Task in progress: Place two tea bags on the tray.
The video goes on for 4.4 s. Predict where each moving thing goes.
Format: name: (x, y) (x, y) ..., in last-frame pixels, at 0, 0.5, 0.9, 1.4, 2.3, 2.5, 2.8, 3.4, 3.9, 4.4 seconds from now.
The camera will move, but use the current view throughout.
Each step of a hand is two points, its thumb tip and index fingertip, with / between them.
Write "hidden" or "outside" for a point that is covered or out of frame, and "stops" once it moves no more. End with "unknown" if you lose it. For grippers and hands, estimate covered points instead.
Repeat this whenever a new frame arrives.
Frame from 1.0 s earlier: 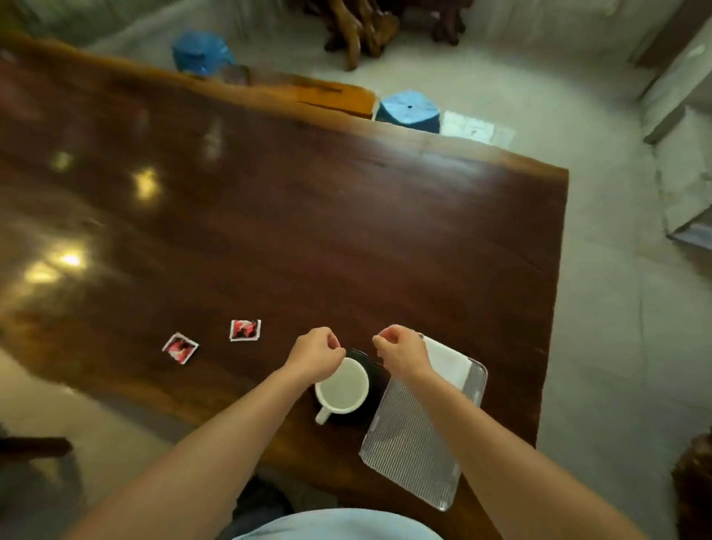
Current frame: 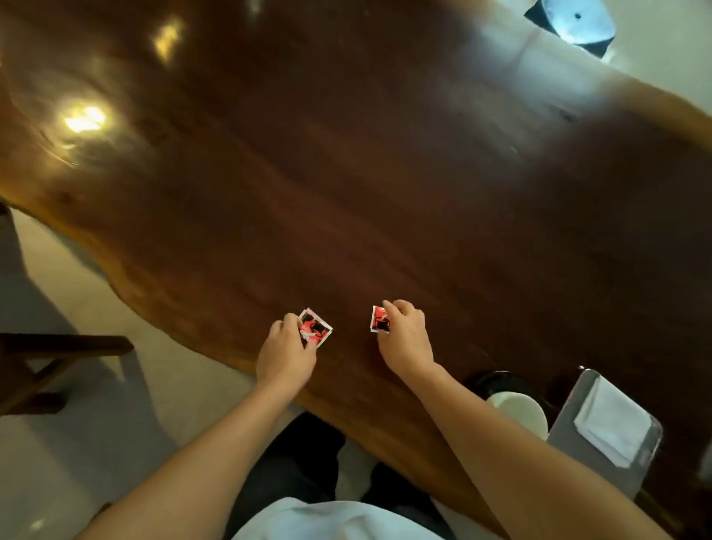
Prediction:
red and black tea bag packet: (314, 328) (315, 331) (371, 344) (489, 395) (520, 415) (591, 450) (686, 500) (654, 507) (606, 497) (614, 507)
red and black tea bag packet: (382, 320) (395, 327) (410, 350) (475, 376) (537, 425) (584, 464) (692, 537) (661, 530) (623, 513) (624, 522)
left hand: (312, 338)/(302, 328) (317, 338)/(312, 324) (365, 335)/(364, 331) (476, 353)/(481, 365) (493, 393)/(499, 386) (542, 439)/(540, 417) (601, 474)/(603, 460) (582, 482)/(589, 490) (543, 477)/(546, 488) (550, 484)/(545, 501)
right hand: (384, 332)/(386, 301) (390, 332)/(396, 322) (408, 353)/(412, 345) (468, 364)/(467, 354) (532, 427)/(528, 409) (568, 473)/(569, 446) outside/(663, 511) outside/(637, 518) (607, 517)/(613, 522) (601, 525)/(616, 536)

